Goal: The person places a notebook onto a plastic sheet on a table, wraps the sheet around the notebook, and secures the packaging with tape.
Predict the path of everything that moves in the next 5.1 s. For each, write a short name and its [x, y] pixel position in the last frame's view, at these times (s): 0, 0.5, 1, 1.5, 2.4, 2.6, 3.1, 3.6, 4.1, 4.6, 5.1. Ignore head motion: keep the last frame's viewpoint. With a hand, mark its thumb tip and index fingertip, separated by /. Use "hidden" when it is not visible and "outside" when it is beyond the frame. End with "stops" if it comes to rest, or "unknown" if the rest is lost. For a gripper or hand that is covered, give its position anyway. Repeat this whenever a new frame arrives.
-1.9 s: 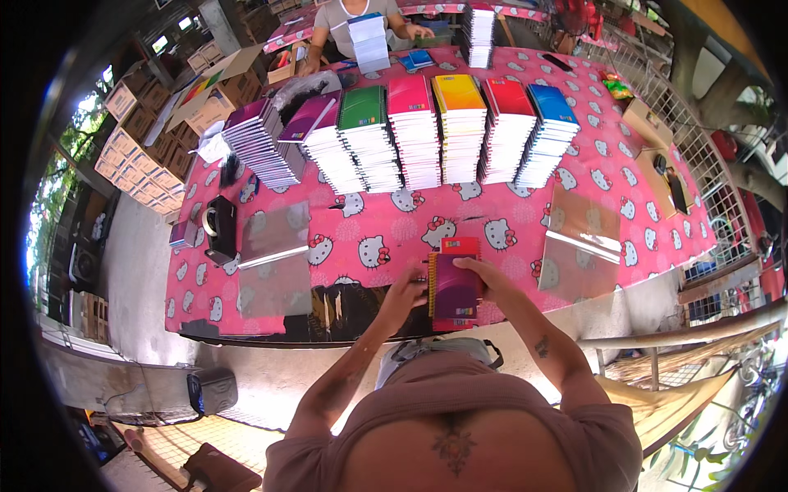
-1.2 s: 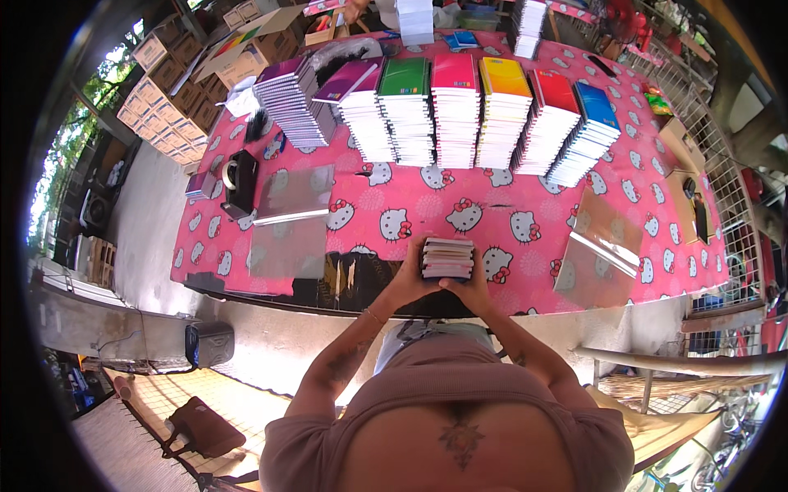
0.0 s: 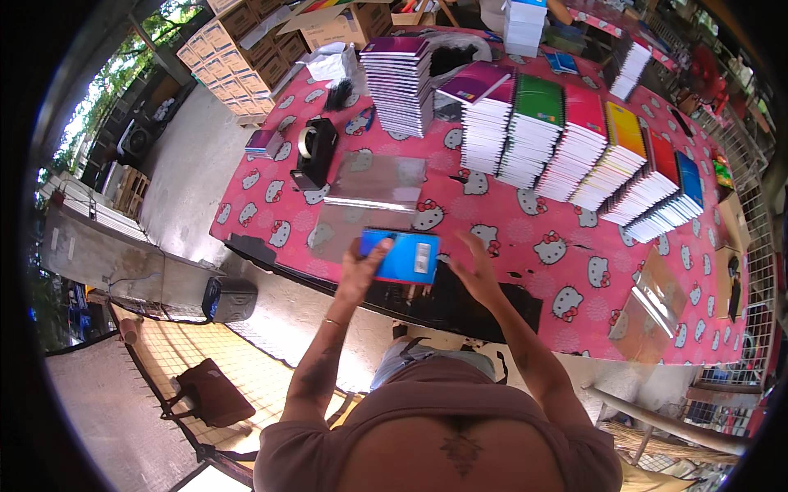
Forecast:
stack of small spiral notebooks: [400, 257] [367, 229] [378, 224] [378, 220] [378, 220] [378, 220] [379, 218] [382, 221] [394, 219] [387, 218] [381, 215]
clear plastic sheet: [372, 203] [372, 203] [372, 203] [368, 228] [351, 228] [357, 218] [368, 207] [370, 206] [357, 215] [365, 221] [358, 221]
left hand: [389, 244]/[384, 241] [366, 217]/[361, 223] [364, 206]/[361, 225] [346, 216]/[357, 223] [336, 242]/[337, 237] [346, 217]/[350, 218] [386, 177]/[388, 174] [405, 182]/[411, 166] [382, 221]/[385, 217] [381, 227]/[388, 218] [380, 237]/[386, 216]
right hand: [444, 267]/[455, 232] [416, 270]/[425, 222] [410, 235]/[415, 231] [417, 250]/[419, 244] [411, 266]/[415, 256] [391, 251]/[394, 230] [363, 257]/[367, 231] [370, 258]/[372, 233] [369, 256]/[371, 232] [383, 242]/[393, 217] [396, 241]/[395, 218]

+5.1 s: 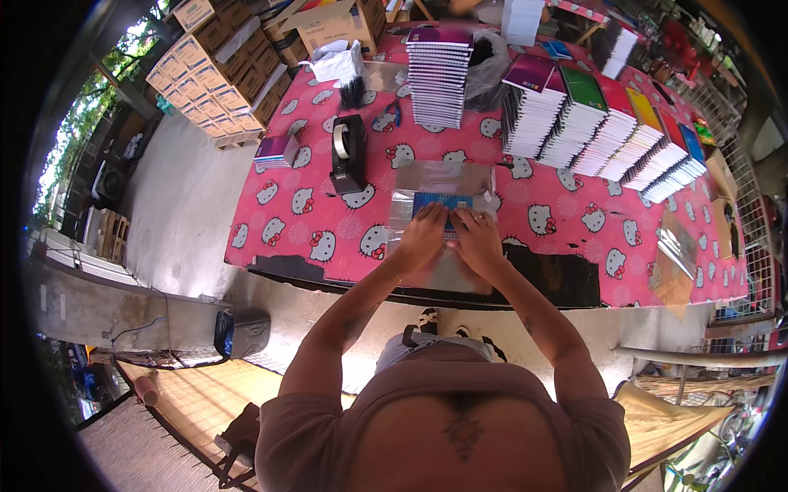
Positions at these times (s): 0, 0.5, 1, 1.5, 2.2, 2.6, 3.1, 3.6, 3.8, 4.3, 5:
stack of small spiral notebooks: [443, 208] [445, 212] [443, 213] [448, 210] [448, 206] [445, 212] [436, 208] [427, 215] [433, 216] [443, 218] [446, 215]
clear plastic sheet: [443, 213] [444, 212] [442, 214] [448, 211] [448, 203] [445, 208] [436, 205] [426, 210] [432, 209] [443, 212] [447, 211]
left hand: [442, 231]/[446, 208] [342, 174]/[339, 172] [343, 183]/[343, 188] [444, 214]/[434, 219] [425, 217]/[426, 205] [351, 177]/[341, 166] [342, 185]/[341, 184] [415, 203]/[423, 190] [414, 197]/[421, 189] [450, 200]/[459, 179] [442, 221]/[440, 191]
right hand: [462, 232]/[462, 208] [459, 240]/[458, 221] [461, 242]/[459, 225] [459, 245]/[458, 227] [466, 160]/[457, 179] [464, 215]/[460, 196] [432, 216]/[429, 198] [423, 226]/[421, 202] [439, 216]/[443, 189] [455, 238]/[449, 218] [451, 223]/[447, 195]

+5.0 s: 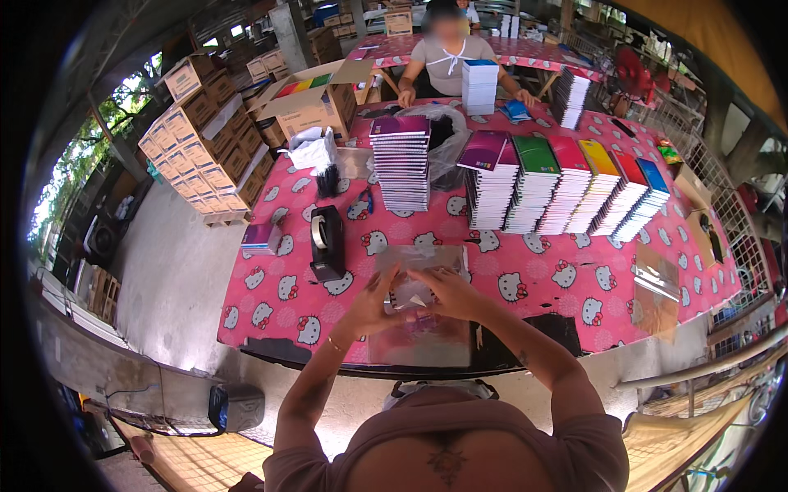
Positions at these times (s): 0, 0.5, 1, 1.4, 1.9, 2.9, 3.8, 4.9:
stack of small spiral notebooks: [412, 299] [412, 307] [413, 303] [419, 300] [413, 305] [431, 293] [404, 309] [418, 308]
clear plastic sheet: [412, 295] [411, 301] [412, 297] [416, 295] [411, 297] [431, 291] [403, 303] [418, 304]
left hand: [408, 305]/[404, 278] [402, 289]/[402, 283] [347, 262]/[336, 256] [320, 262]/[320, 262] [399, 286]/[396, 277] [420, 305]/[403, 281] [316, 260]/[316, 261] [393, 294]/[399, 289]
right hand: [418, 306]/[411, 281] [412, 296]/[414, 283] [418, 289]/[422, 271] [424, 285]/[428, 272] [421, 285]/[429, 271] [426, 321]/[416, 313] [409, 294]/[414, 281] [435, 322]/[445, 288]

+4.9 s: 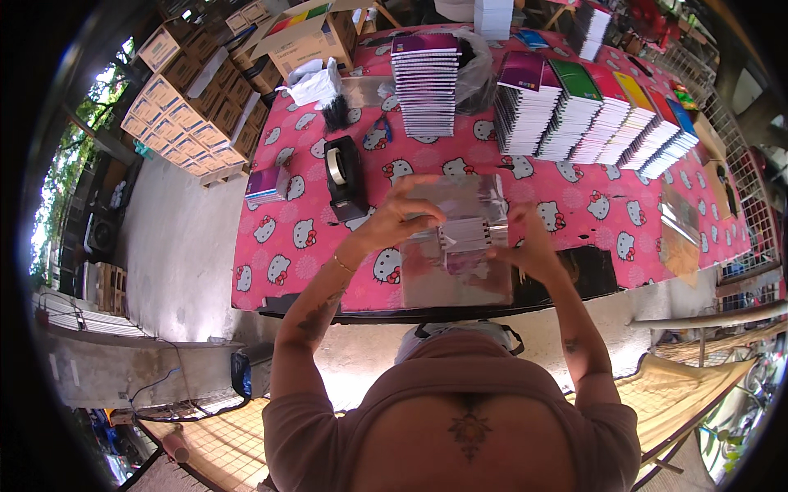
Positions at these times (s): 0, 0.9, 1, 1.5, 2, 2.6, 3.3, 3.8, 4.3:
left hand: [435, 227]/[443, 221] [463, 220]/[462, 191] [461, 233]/[464, 199] [455, 238]/[457, 210] [456, 255]/[461, 237] [432, 219]/[423, 199] [328, 217]/[326, 221] [458, 224]/[451, 224] [460, 262]/[428, 218]
right hand: [483, 256]/[492, 217] [476, 246]/[469, 216] [479, 217]/[474, 195] [461, 220]/[454, 204] [471, 250]/[470, 227] [469, 232]/[471, 211] [467, 231]/[468, 216] [465, 232]/[470, 210] [488, 239]/[483, 213]

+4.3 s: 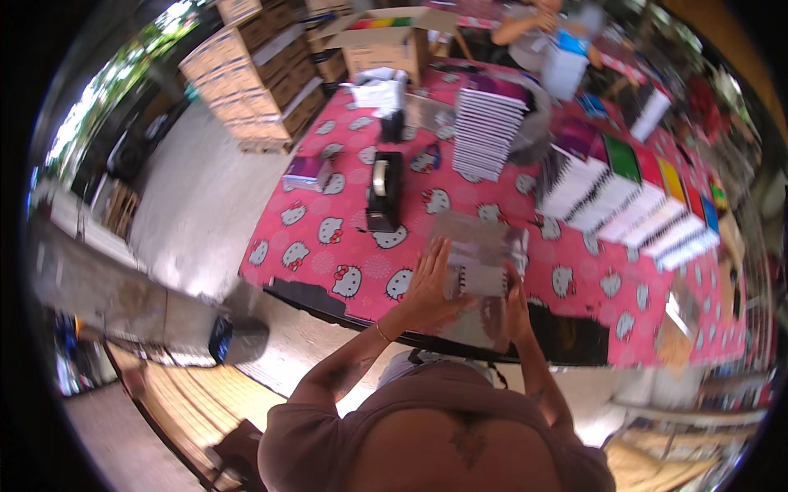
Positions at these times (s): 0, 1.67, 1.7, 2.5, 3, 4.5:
stack of small spiral notebooks: [478, 278] [328, 169] stops
clear plastic sheet: [478, 276] [328, 169] stops
blue spiral notebook: [709, 213] [709, 213] [709, 213] [604, 332] [684, 336] [684, 336]
red spiral notebook: [692, 197] [692, 197] [692, 197] [613, 323] [623, 316] hidden
green spiral notebook: [622, 159] [622, 159] [622, 159] [622, 159] [639, 175] [622, 311]
pink spiral notebook: [648, 169] [648, 169] [648, 169] [648, 169] [664, 204] [678, 323]
left hand: [471, 300]/[454, 252] [643, 224]/[650, 203] [657, 233]/[665, 212] [622, 293]/[610, 287] [614, 207]/[627, 190] [626, 181]/[636, 163]
right hand: [503, 287]/[505, 261] [686, 245]/[705, 229] [689, 241]/[709, 224] [614, 308]/[610, 303] [652, 232]/[658, 219] [644, 202]/[648, 186]

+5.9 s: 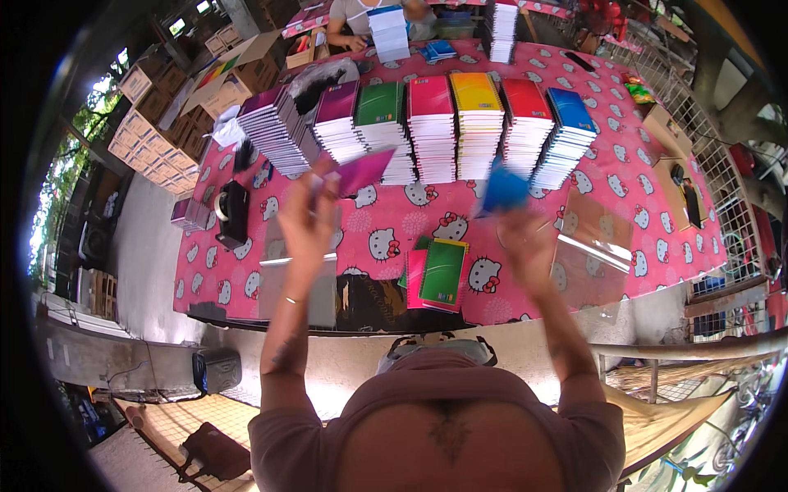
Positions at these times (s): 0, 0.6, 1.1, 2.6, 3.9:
purple spiral notebook: [361, 172] [416, 269] [389, 289] hidden hidden
blue spiral notebook: [505, 191] [448, 273] [404, 314] hidden hidden
left hand: [337, 193]/[334, 178] [421, 265]/[419, 256] [373, 309]/[373, 281] [389, 313]/[383, 273] [290, 249]/[288, 262]
right hand: [504, 229]/[503, 220] [440, 259]/[442, 256] [413, 277]/[407, 280] [379, 310]/[396, 276] [339, 270]/[342, 258]

